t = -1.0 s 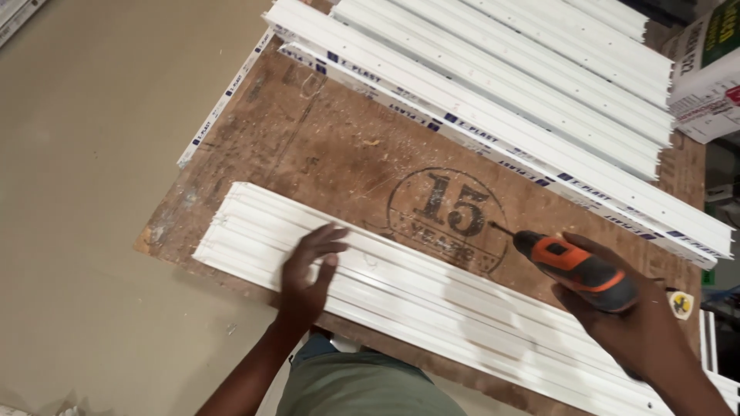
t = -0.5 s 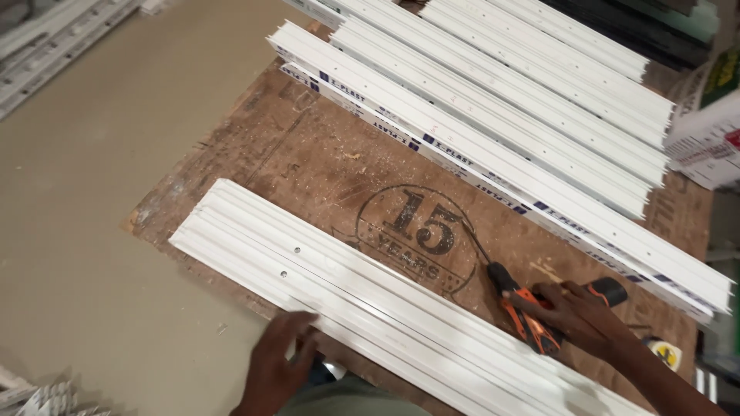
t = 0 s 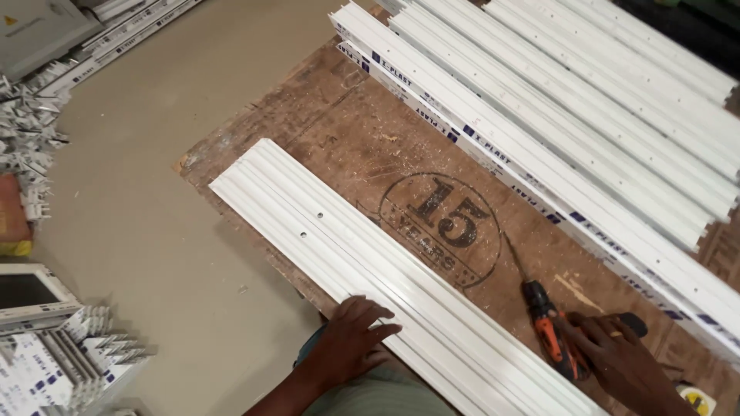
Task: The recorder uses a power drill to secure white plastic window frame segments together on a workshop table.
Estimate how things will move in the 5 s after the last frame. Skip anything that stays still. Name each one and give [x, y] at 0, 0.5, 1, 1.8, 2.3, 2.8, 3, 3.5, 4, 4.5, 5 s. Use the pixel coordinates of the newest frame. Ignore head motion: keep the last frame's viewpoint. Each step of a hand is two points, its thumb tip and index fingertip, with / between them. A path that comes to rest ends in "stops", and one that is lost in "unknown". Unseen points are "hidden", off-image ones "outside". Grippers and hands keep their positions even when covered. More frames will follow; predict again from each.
orange and black cordless drill: [560, 339] [571, 332] [571, 332] [571, 332] [571, 331] [539, 357] [536, 364] stops
long white plastic frame segment: [414, 350] [421, 354] [463, 328] [440, 323] [430, 328] [423, 327] [423, 325] [424, 330] [427, 342] [500, 260] [514, 211]
long white plastic frame segment: [434, 324] [434, 324] [470, 309] [422, 344] [407, 349] hidden hidden hidden hidden hidden hidden
white and yellow tape measure: [696, 402] [696, 402] [696, 402] [696, 402] [696, 402] [696, 402] [696, 402] outside outside stops
yellow and black utility knife: hidden [640, 384] [640, 384] [640, 384] [640, 384] [640, 384] [640, 384] [619, 372] outside stops
left hand: [388, 360]/[397, 329] [394, 357]/[403, 325] [418, 325]/[429, 286] [396, 323]/[436, 275] [397, 334]/[440, 286] [412, 352]/[453, 307] [424, 353]/[459, 310] [432, 365]/[454, 318] [433, 342]/[452, 319] [459, 278]/[509, 232] [496, 228]/[536, 187]
right hand: [594, 361]/[554, 317] outside/[492, 390] [532, 413]/[546, 373] [500, 410]/[523, 344] [558, 340]/[586, 320] [532, 341]/[536, 328] [590, 335]/[584, 329] [636, 378]/[649, 369] [652, 404]/[652, 394] outside/[643, 379] [545, 393]/[592, 373]

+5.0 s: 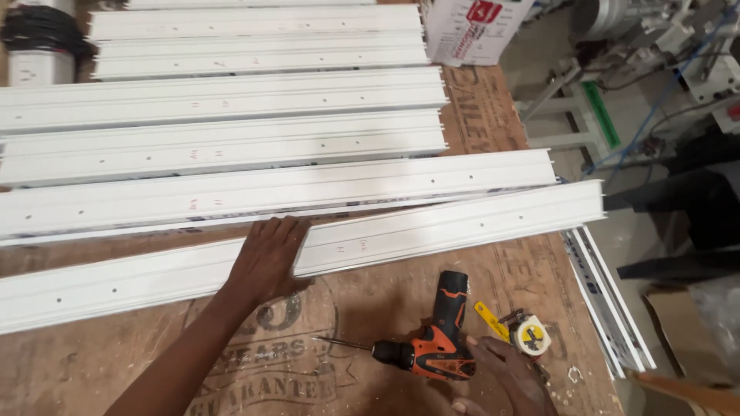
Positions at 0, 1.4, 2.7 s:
orange and black cordless drill: [438, 350] [435, 355] [456, 296]
long white plastic frame segment: [310, 251] [288, 250] hidden
left hand: [308, 284]/[304, 218] [293, 284]/[304, 235] [444, 329]/[469, 300]
right hand: [458, 397]/[472, 342] [435, 342]/[439, 300] outside

